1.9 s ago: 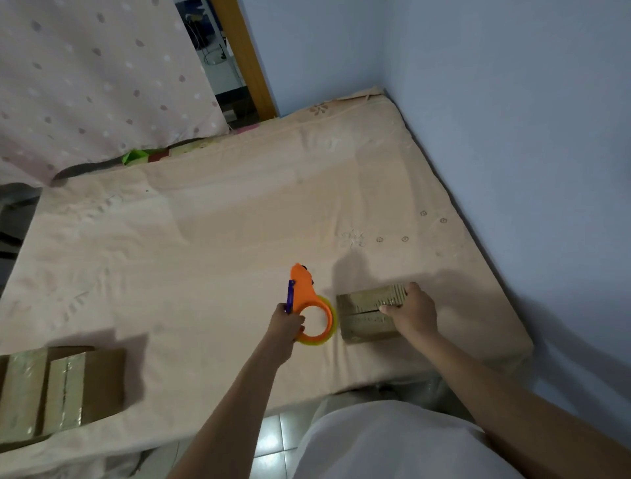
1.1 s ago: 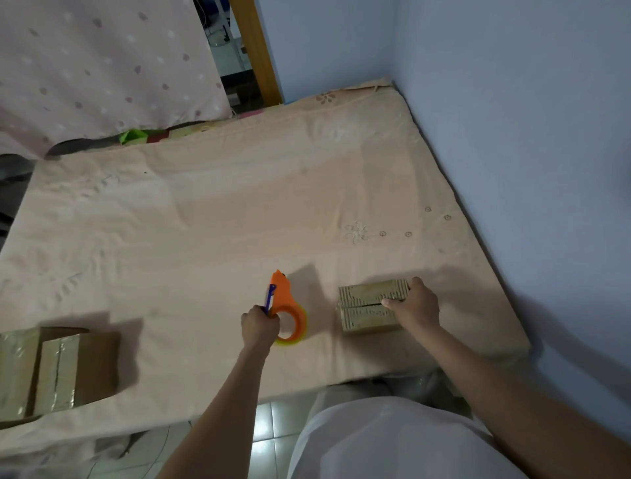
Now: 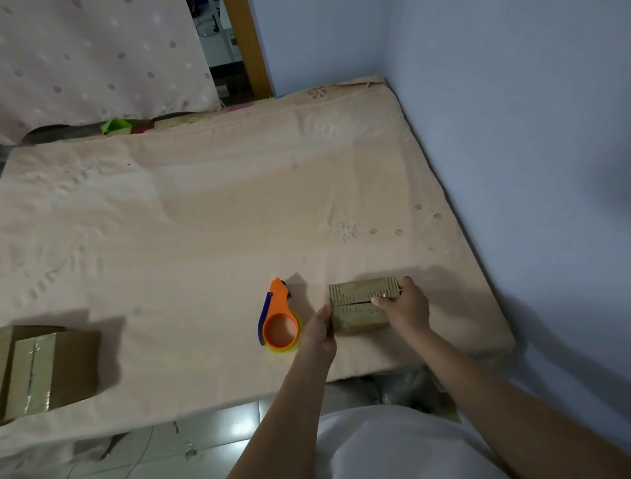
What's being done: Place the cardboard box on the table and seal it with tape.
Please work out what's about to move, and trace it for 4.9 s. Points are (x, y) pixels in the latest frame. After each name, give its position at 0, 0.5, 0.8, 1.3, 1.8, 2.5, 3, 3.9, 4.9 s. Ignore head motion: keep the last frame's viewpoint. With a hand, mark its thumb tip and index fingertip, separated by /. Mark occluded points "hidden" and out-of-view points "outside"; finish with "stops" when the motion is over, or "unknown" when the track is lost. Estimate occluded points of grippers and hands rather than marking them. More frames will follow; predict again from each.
orange and blue tape dispenser: (279, 317) (279, 317) (279, 317) (279, 317) (279, 317) (279, 317) (281, 317) (311, 294) (324, 296)
small brown cardboard box: (364, 303) (364, 305) (363, 306) (365, 309) (365, 295) (362, 284) stops
left hand: (329, 303)/(340, 302) (332, 308)/(334, 302) (344, 296)/(333, 301) (352, 309)/(327, 303) (359, 298)/(342, 286) (344, 284)/(335, 277) (261, 329)/(263, 321) (286, 299)/(294, 284) (306, 312)/(303, 288)
right hand: (372, 298)/(394, 295) (398, 291)/(389, 294) (382, 288)/(392, 296) (373, 279)/(384, 259) (373, 289)/(376, 293) (370, 284)/(372, 283) (371, 282)/(372, 287) (341, 263)/(336, 274) (378, 284)/(381, 285)

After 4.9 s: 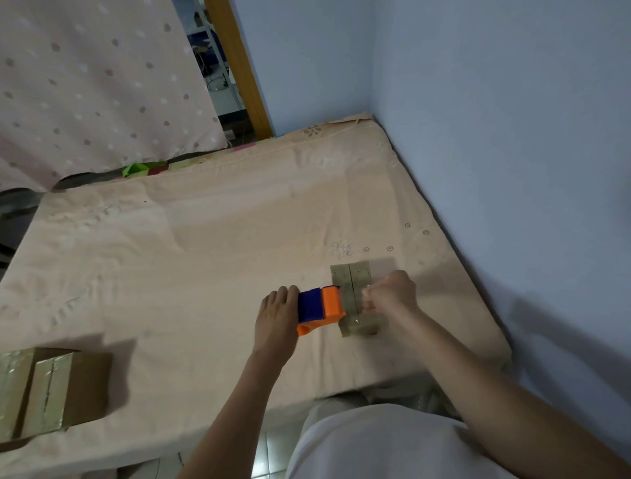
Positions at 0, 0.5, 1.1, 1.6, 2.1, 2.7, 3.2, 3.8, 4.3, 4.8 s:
orange and blue tape dispenser: (317, 308) (307, 322) (313, 328) (317, 329) (313, 327) (303, 327) (275, 324) (278, 330) (275, 335) (275, 335)
left hand: (301, 323)/(297, 301) (292, 337)/(289, 315) (294, 339)/(296, 313) (298, 341)/(300, 311) (294, 338)/(298, 308) (282, 340)/(289, 307) (269, 331)/(264, 312) (279, 325)/(280, 317) (338, 329)/(338, 325) (344, 321)/(348, 316)
right hand: (367, 294)/(370, 294) (383, 307)/(386, 309) (385, 312)/(387, 313) (387, 319)/(397, 319) (351, 317)/(374, 307) stops

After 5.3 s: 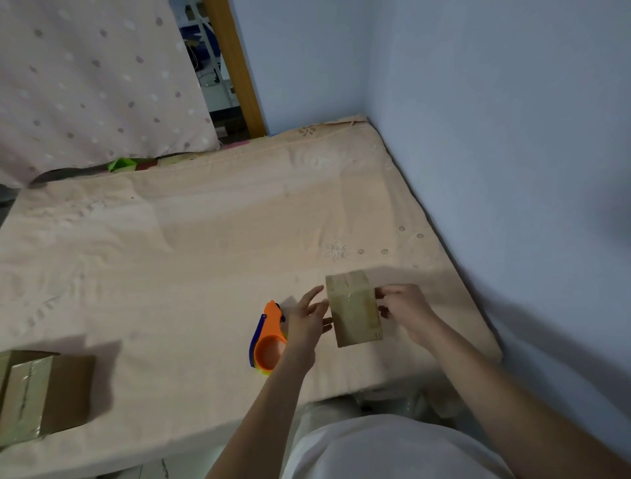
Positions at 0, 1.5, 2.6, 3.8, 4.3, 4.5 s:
small brown cardboard box: (353, 309) (352, 326) (352, 328) (346, 300) (353, 305) (353, 302)
left hand: (324, 302)/(326, 289) (326, 295)/(332, 286) (335, 290)/(331, 314) (340, 309)/(326, 292) (347, 288)/(336, 260) (344, 285)/(331, 258)
right hand: (384, 303)/(369, 299) (363, 294)/(359, 281) (351, 291)/(361, 304) (362, 309)/(357, 286) (348, 316)/(354, 327) (359, 310)/(369, 314)

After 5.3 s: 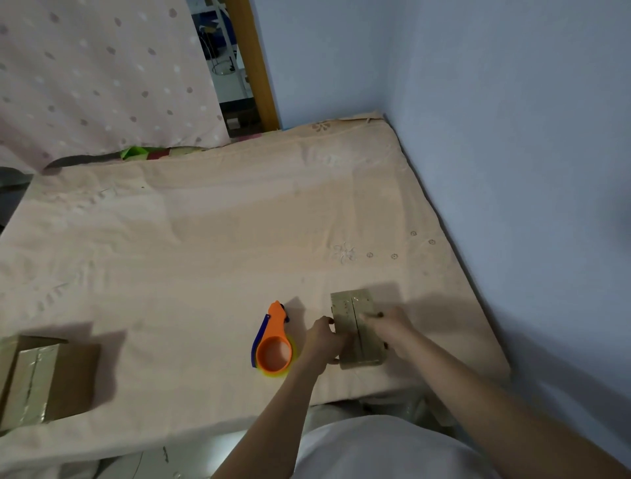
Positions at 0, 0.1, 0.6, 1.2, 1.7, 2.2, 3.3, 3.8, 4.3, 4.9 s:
orange and blue tape dispenser: (273, 341) (273, 341) (268, 338) (293, 334) (313, 329) (325, 337) (308, 351) (310, 354) (319, 352) (303, 357)
left hand: (355, 327)/(337, 323) (355, 322)/(336, 318) (295, 322)/(285, 304) (268, 344)/(275, 327) (289, 340)/(297, 309) (300, 360)/(303, 323) (283, 379)/(288, 339) (277, 388)/(289, 344) (288, 377)/(299, 336) (267, 392)/(281, 344)
right hand: (361, 315)/(365, 319) (360, 325)/(362, 325) (364, 319)/(365, 319) (374, 289)/(367, 287) (338, 315)/(337, 313) (360, 326)/(359, 325) (394, 333)/(397, 334) (390, 335)/(394, 337) (387, 332)/(390, 343) (359, 336)/(380, 335)

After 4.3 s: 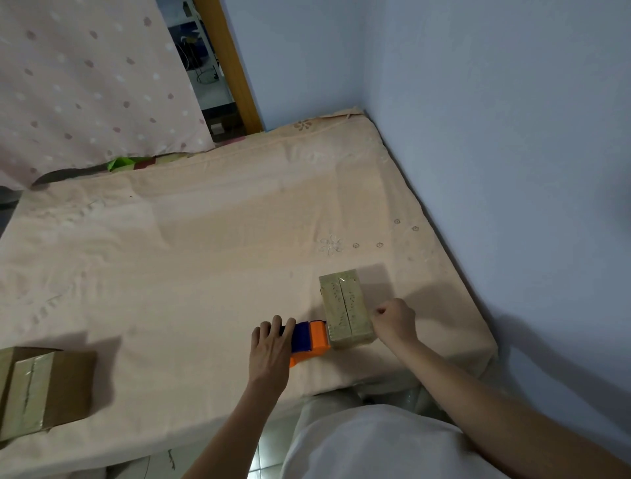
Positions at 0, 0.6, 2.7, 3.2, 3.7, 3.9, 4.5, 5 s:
orange and blue tape dispenser: (308, 340) (292, 345) (272, 336) stops
small brown cardboard box: (346, 308) (345, 308) (345, 309) (343, 327) (345, 327) (345, 326) (349, 314) (352, 313)
left hand: (280, 367)/(288, 327) (259, 382)/(270, 336) (327, 329)/(323, 322) (310, 306)/(320, 302) (316, 307)/(320, 299) (319, 306)/(322, 297) (322, 294)/(330, 288) (329, 284)/(327, 297)
right hand: (373, 316)/(376, 326) (347, 322)/(367, 320) (346, 321)/(363, 327) (367, 296)/(351, 293) (362, 301)/(353, 296) (361, 300)/(354, 294) (363, 284)/(352, 283) (367, 276)/(369, 281)

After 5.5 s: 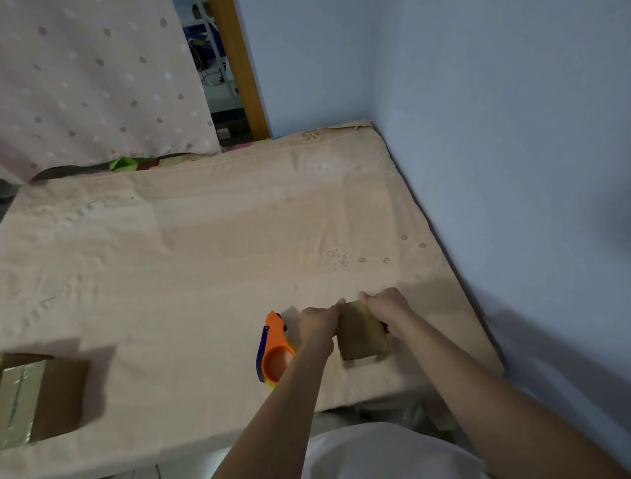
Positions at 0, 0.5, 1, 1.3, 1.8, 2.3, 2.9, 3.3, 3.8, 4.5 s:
small brown cardboard box: (362, 333) (363, 331) (353, 321) (354, 322) (348, 317) (263, 332) (84, 405) (52, 400) (89, 380) (63, 387)
left hand: (342, 297)/(335, 319) (335, 298)/(337, 319) (351, 317)/(348, 328) (348, 322)/(346, 333) (337, 313)/(332, 325) (251, 332)/(253, 345) (60, 416)/(71, 425) (12, 418)/(21, 416) outside outside
right hand: (359, 291)/(373, 303) (367, 291)/(372, 302) (354, 319)/(362, 322) (362, 320)/(365, 334) (352, 304)/(360, 317) (263, 328)/(273, 327) (93, 403)/(100, 400) (68, 394)/(75, 392) (87, 384)/(97, 377) (50, 390)/(66, 380)

